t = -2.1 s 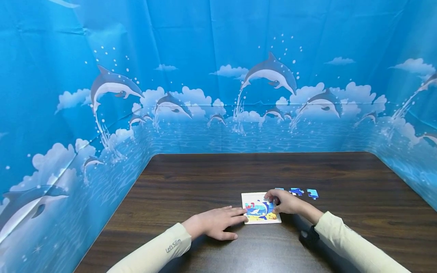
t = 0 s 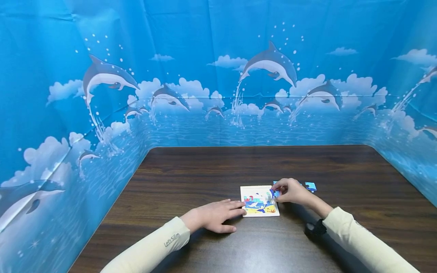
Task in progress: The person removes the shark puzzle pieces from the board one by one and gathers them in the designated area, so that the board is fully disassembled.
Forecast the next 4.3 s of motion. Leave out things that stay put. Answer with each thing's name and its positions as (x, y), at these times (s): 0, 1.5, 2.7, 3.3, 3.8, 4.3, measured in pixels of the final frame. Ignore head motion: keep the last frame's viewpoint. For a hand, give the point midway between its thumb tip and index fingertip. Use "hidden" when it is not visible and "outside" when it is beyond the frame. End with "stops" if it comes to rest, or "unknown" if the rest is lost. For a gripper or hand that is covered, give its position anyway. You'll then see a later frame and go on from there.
dark blue shark puzzle piece: (275, 194) (311, 200) (314, 201) stops
right hand: (269, 196) (307, 202) (311, 201) (299, 192) (286, 189) (276, 188)

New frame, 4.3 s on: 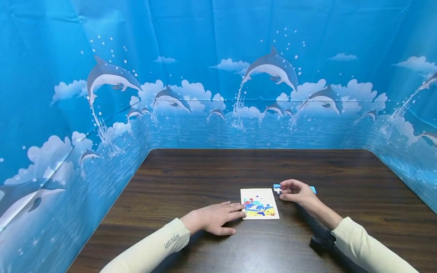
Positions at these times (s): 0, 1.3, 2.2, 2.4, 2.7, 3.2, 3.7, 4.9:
right hand: (276, 190) (256, 194) (251, 201) (250, 203) (249, 204) (250, 202) (251, 204) (250, 206)

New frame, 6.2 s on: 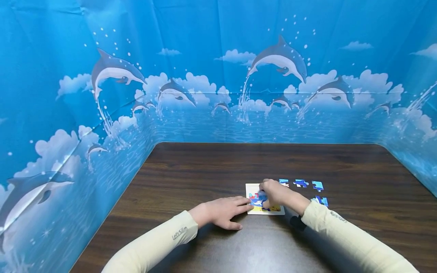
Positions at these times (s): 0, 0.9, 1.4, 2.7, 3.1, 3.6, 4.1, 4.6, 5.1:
blue and white puzzle piece: (262, 197) (259, 198) (278, 191) (307, 198) stops
right hand: (256, 200) (253, 201) (270, 191) (300, 199) (300, 199) (298, 197) (291, 189) (277, 186) (264, 184)

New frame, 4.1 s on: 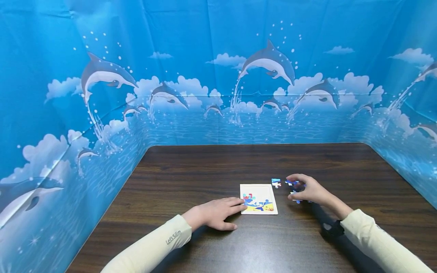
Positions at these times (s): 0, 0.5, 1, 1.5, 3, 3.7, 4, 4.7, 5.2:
red and blue puzzle piece: (249, 198) (249, 198) (249, 198) (249, 198) (249, 198) (256, 190) (262, 188) (278, 188) (281, 192)
right hand: (283, 188) (269, 185) (256, 184) (246, 186) (243, 199) (249, 192) (255, 190) (272, 190) (275, 194)

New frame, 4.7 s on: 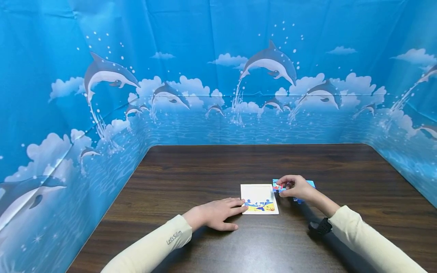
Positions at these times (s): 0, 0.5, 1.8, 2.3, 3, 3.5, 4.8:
red and blue puzzle piece: (279, 188) (282, 192) (281, 195) (281, 199) (281, 199) (281, 199) hidden
right hand: (273, 190) (277, 194) (276, 197) (276, 193) (273, 183) (269, 188) (266, 199)

